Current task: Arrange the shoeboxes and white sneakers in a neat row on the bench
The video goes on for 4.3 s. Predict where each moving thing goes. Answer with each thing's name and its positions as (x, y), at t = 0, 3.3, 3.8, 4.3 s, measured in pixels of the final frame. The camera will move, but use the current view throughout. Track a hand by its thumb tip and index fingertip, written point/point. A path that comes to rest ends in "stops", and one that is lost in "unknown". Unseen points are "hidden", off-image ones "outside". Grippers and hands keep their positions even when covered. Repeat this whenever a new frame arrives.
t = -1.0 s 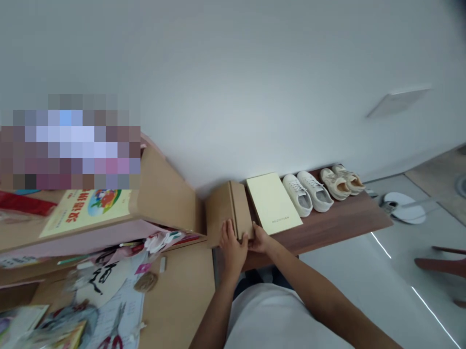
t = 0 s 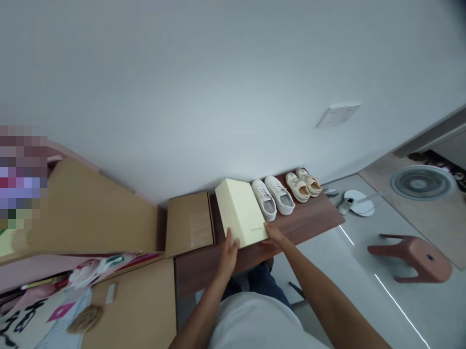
left hand: (234, 241)/(229, 230) (253, 243)/(247, 239) (184, 245)/(166, 242) unknown
right hand: (259, 224)/(257, 225) (312, 205)/(308, 197) (235, 250)/(228, 234) (220, 259)/(220, 237)

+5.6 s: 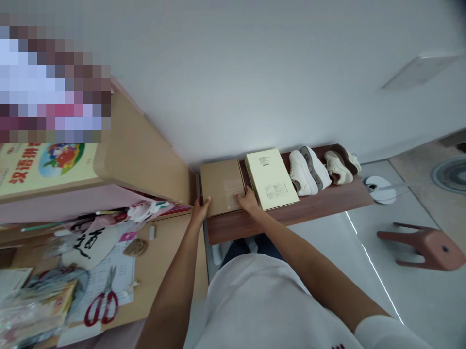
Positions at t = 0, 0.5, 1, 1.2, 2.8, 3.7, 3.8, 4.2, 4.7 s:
left hand: (209, 197)/(206, 196) (209, 198)/(209, 198) (202, 197)/(202, 196) (205, 199)/(205, 197) (216, 197)/(220, 197) (207, 198)/(203, 194) (208, 198)/(203, 195) (211, 198)/(206, 194) (207, 190)/(196, 186)

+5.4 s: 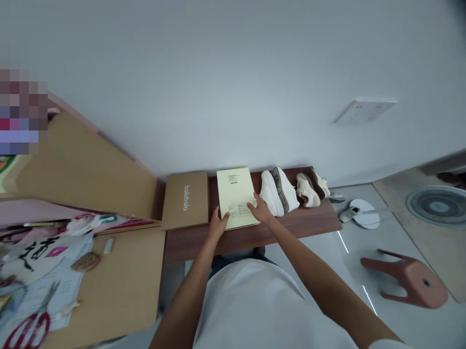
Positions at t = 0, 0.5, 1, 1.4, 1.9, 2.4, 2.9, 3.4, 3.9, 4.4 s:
left hand: (228, 212)/(220, 206) (227, 211)/(227, 211) (224, 210)/(222, 210) (227, 209)/(224, 207) (231, 212)/(222, 207) (235, 215)/(224, 208) (224, 206)/(223, 206) (231, 207)/(232, 207) (224, 207)/(218, 203) (223, 208)/(217, 204)

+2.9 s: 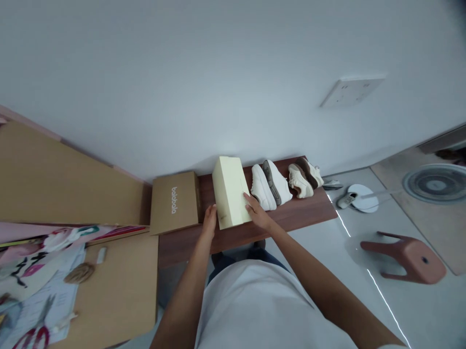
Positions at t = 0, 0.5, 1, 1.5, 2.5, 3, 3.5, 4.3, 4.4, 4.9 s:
pale yellow shoebox: (232, 191) (233, 190) (224, 190) stops
white sneaker: (262, 188) (262, 188) (262, 188) (262, 188) (262, 188) (260, 187) (261, 188) (254, 184) stops
left hand: (214, 206)/(214, 205) (221, 206)/(223, 206) (213, 207)/(207, 203) (213, 207)/(208, 204) (218, 207)/(206, 201) (265, 204)/(255, 197) (269, 208)/(264, 207) (267, 203)/(265, 200) stops
right hand: (246, 205)/(243, 194) (244, 206)/(250, 194) (240, 210)/(238, 199) (237, 209)/(236, 201) (248, 201)/(250, 194) (286, 193)/(286, 185) (283, 203)/(283, 194) (280, 200)/(278, 198) (279, 199)/(277, 197) (276, 199)/(274, 199)

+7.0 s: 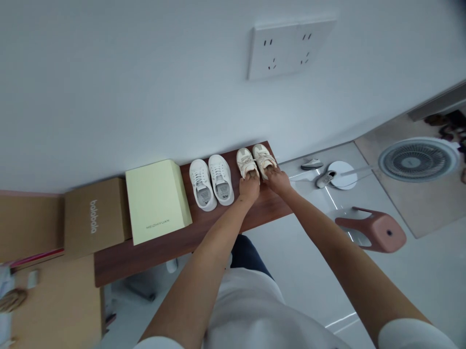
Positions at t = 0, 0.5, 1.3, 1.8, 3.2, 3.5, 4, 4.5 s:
brown balabala shoebox: (95, 217) (95, 217) (95, 217) (95, 217) (75, 228) (93, 219) stops
pale yellow shoebox: (157, 201) (157, 201) (157, 201) (157, 201) (157, 201) (157, 201) (163, 204) (157, 216)
small beige sneaker: (247, 166) (246, 167) (246, 167) (244, 176) stops
left hand: (256, 186)/(256, 179) (255, 186)/(255, 180) (259, 184)/(257, 178) (224, 221)/(226, 219) (92, 266)/(82, 248) (124, 256)/(119, 239) unknown
right hand: (266, 181)/(265, 172) (264, 182)/(264, 174) (262, 180)/(264, 176) (246, 208)/(247, 206) (105, 271)/(112, 270) (171, 253)/(176, 248) (180, 219)/(183, 216) (172, 205)/(174, 207)

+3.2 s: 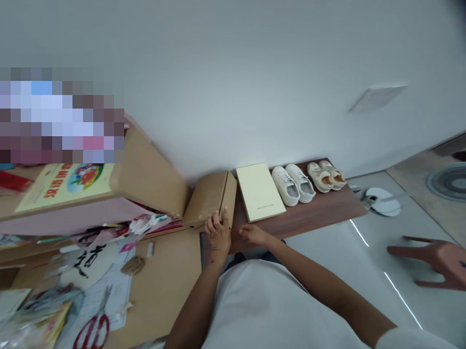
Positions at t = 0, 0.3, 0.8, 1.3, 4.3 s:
left hand: (227, 226)/(224, 211) (246, 223)/(241, 211) unknown
right hand: (236, 231)/(237, 234) (281, 225)/(278, 225) (281, 201)/(277, 203) (281, 188)/(275, 193) unknown

